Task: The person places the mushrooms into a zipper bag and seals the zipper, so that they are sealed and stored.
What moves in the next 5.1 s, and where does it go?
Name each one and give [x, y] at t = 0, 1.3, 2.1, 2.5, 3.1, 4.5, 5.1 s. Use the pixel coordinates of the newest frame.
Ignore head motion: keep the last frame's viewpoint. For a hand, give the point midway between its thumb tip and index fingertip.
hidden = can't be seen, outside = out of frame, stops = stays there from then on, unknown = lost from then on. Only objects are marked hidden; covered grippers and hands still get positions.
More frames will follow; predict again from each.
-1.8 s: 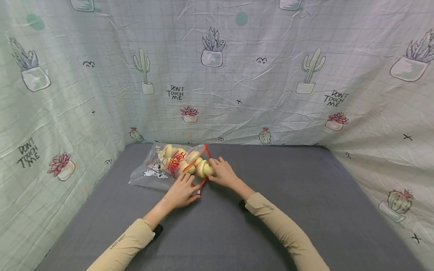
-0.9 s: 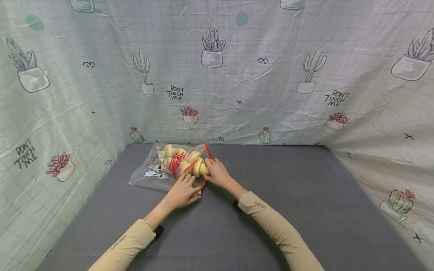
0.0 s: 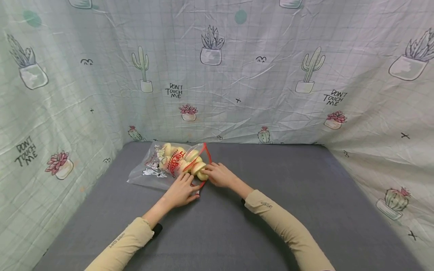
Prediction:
pale yellow toy mushroom: [199, 171] [196, 169] [193, 167] [191, 165] stops
right hand: [203, 176] [197, 177] [191, 176] [190, 177] [188, 176] [202, 176] [203, 178]

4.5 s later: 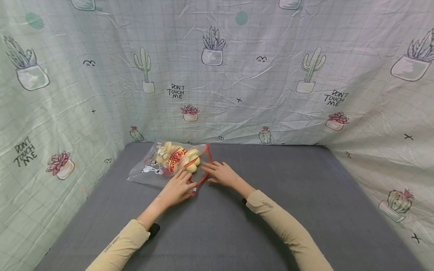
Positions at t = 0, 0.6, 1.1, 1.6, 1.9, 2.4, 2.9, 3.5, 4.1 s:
left hand: [194, 190] [194, 188] [191, 185] [191, 183] [191, 183] [191, 186] [191, 185] [189, 183] [187, 182]
right hand: [203, 175] [204, 178] [199, 180] [194, 184] [193, 184] [192, 183] stops

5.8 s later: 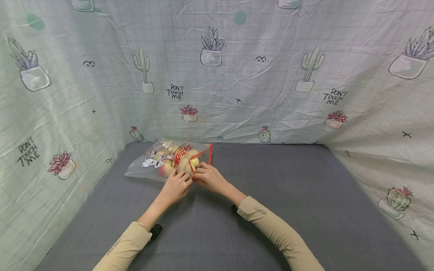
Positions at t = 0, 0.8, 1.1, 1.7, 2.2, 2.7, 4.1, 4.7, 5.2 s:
left hand: [189, 184] [189, 183] [188, 184] [187, 186] [185, 188] [184, 189] [185, 192] stops
right hand: [190, 180] [192, 179] [192, 178] [192, 177] [193, 176] [195, 175] [202, 170] [204, 169] [205, 167]

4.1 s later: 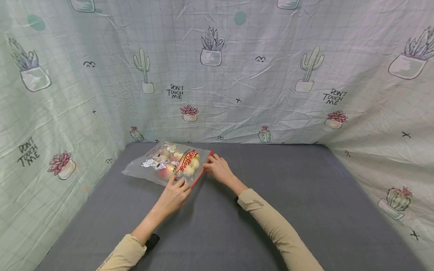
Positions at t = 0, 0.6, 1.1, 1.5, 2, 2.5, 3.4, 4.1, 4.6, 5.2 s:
left hand: [185, 192] [186, 192] [187, 192] [186, 192] [183, 194] [182, 194] [176, 195] [172, 195] [170, 196] [167, 198]
right hand: [202, 170] [204, 168] [205, 167] [206, 165] [206, 163] [206, 162] [207, 161] stops

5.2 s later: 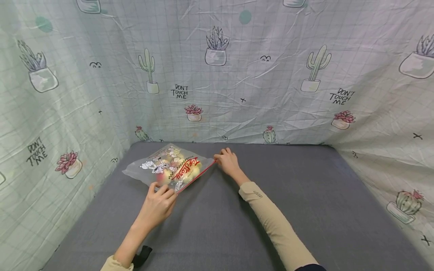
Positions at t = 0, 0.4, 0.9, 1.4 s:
clear zipper bag with red seal: [170, 167] [170, 168] [172, 170] [174, 176]
left hand: [171, 199] [175, 198] [180, 203] [183, 212]
right hand: [213, 160] [214, 160] [214, 161] [211, 172]

